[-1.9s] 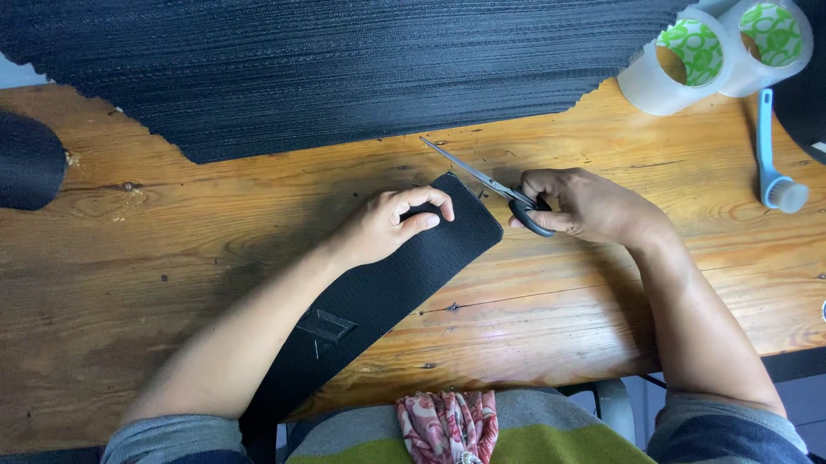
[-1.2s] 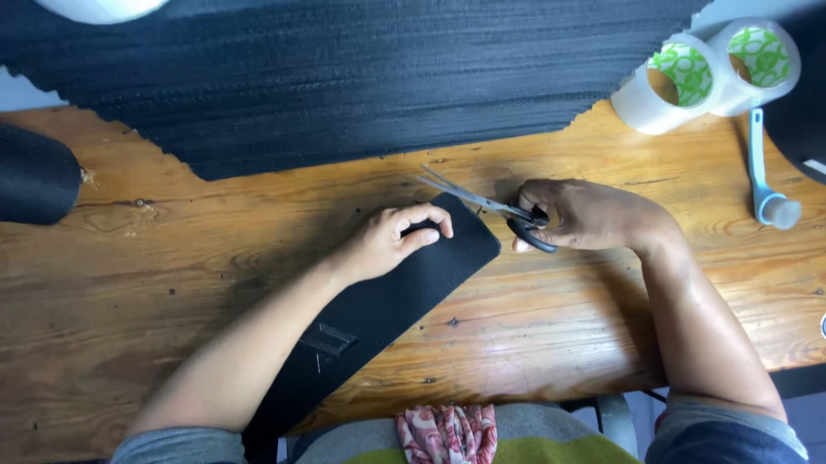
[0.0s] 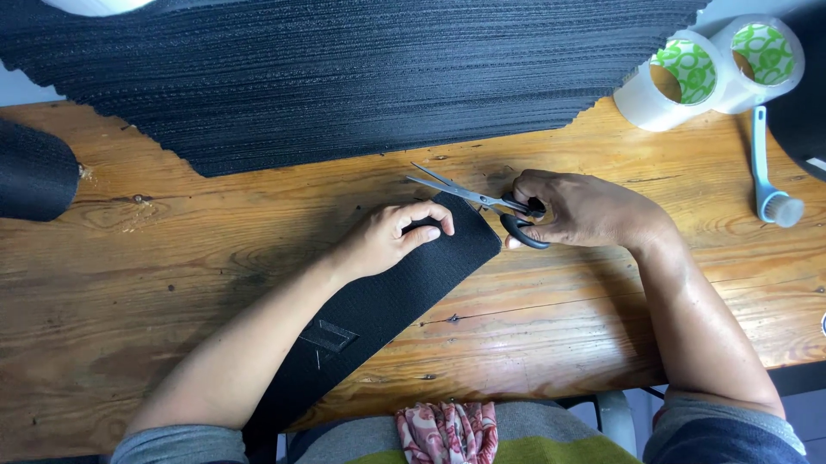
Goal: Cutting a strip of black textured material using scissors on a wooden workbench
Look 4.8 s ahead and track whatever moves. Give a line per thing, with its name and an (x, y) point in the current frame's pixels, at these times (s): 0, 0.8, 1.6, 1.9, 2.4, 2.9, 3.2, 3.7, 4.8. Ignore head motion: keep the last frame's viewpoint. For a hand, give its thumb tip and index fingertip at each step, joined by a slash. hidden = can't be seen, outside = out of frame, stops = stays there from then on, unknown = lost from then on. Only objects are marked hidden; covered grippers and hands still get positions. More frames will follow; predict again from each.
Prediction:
black-handled scissors: (485, 200) (486, 199) (489, 195) (505, 199) (492, 207) (487, 206) stops
right hand: (509, 240)/(517, 215) (516, 234)/(514, 200) (518, 225)/(525, 217) (525, 240)/(534, 218) (514, 250)/(523, 223) (509, 249)/(518, 223) (512, 245)/(515, 221) (506, 247)/(514, 223) (506, 249)/(516, 221)

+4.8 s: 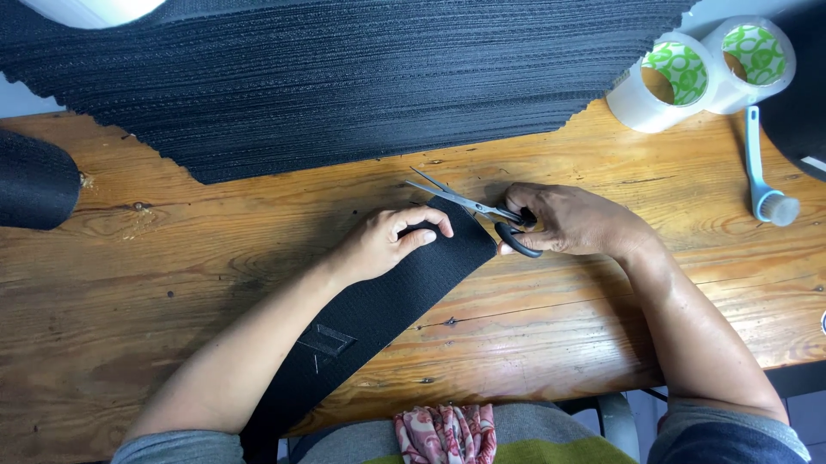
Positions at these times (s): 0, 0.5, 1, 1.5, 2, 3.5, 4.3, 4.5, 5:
black-handled scissors: (480, 208) (481, 206) (476, 205) (479, 208) (507, 191) (488, 209) stops
right hand: (502, 252)/(512, 224) (504, 241)/(512, 220) (496, 244)/(508, 222) (506, 241)/(514, 222) (527, 220)/(528, 211) (519, 247)/(521, 222) (519, 249)/(525, 229) (521, 247)/(524, 232) (517, 243)/(521, 222)

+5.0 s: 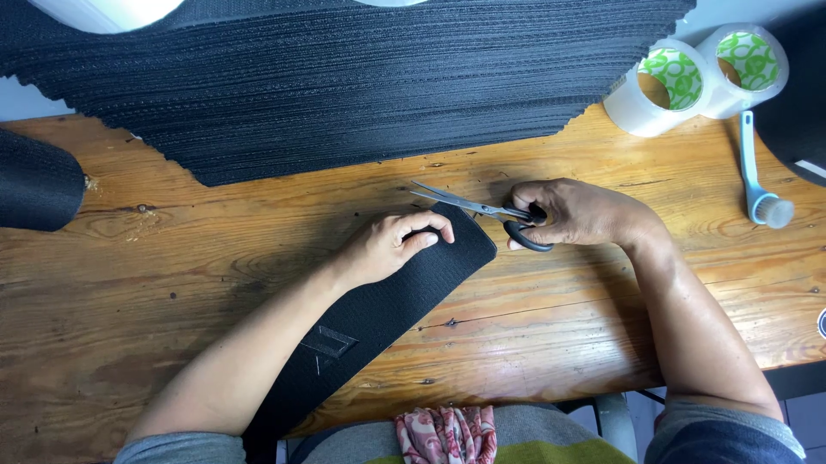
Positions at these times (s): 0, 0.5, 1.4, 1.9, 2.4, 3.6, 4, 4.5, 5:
black-handled scissors: (485, 209) (485, 209) (510, 185) (496, 205) (503, 196) (501, 205) stops
left hand: (436, 236)/(447, 239) (435, 236)/(449, 239) (435, 236)/(450, 236) (434, 236)/(453, 230) stops
right hand: (517, 244)/(520, 223) (517, 244)/(525, 224) (528, 221)/(538, 216) (519, 241)/(526, 222) (532, 231)/(537, 214) (531, 237)/(533, 218) (534, 239)/(535, 215) (537, 238)/(538, 222) (536, 241)/(538, 225)

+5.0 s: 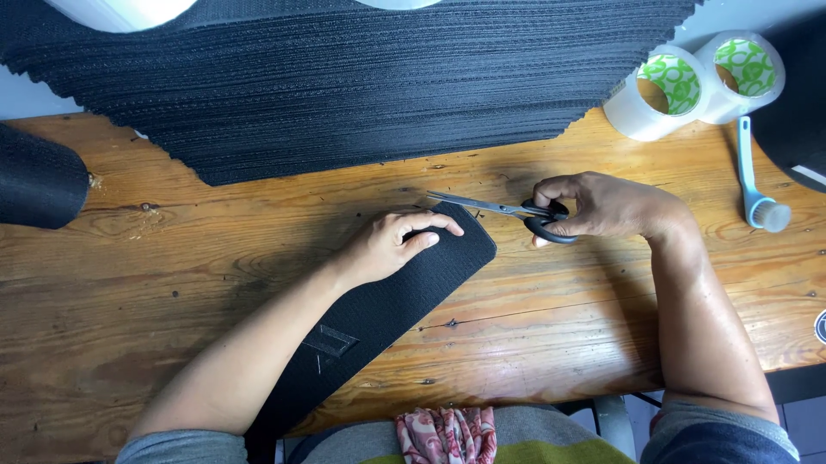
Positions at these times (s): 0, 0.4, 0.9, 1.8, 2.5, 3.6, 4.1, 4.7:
black-handled scissors: (506, 209) (504, 208) (501, 207) (493, 206) (500, 188) (495, 207) stops
right hand: (536, 243)/(539, 227) (535, 241)/(538, 226) (531, 238)/(536, 223) (523, 236)/(528, 217) (530, 217)/(532, 206) (529, 239)/(529, 213) (524, 240)/(527, 219) (525, 240)/(530, 221)

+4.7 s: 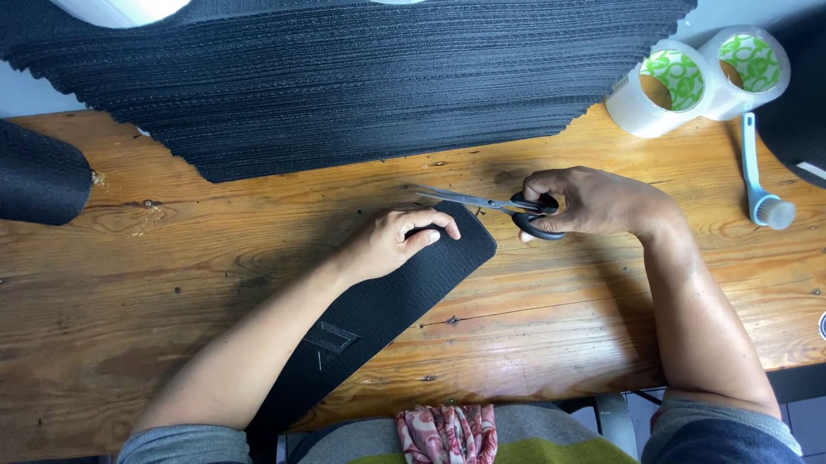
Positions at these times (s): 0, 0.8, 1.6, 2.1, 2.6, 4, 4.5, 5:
black-handled scissors: (494, 204) (495, 204) (499, 191) (492, 203) (491, 189) (491, 199) (490, 198) (514, 171)
right hand: (526, 236)/(531, 218) (527, 239)/(530, 217) (532, 220)/(537, 208) (520, 236)/(524, 215) (522, 218)/(521, 193) (531, 220)/(541, 208) (527, 216)/(552, 209) (536, 200)/(537, 200)

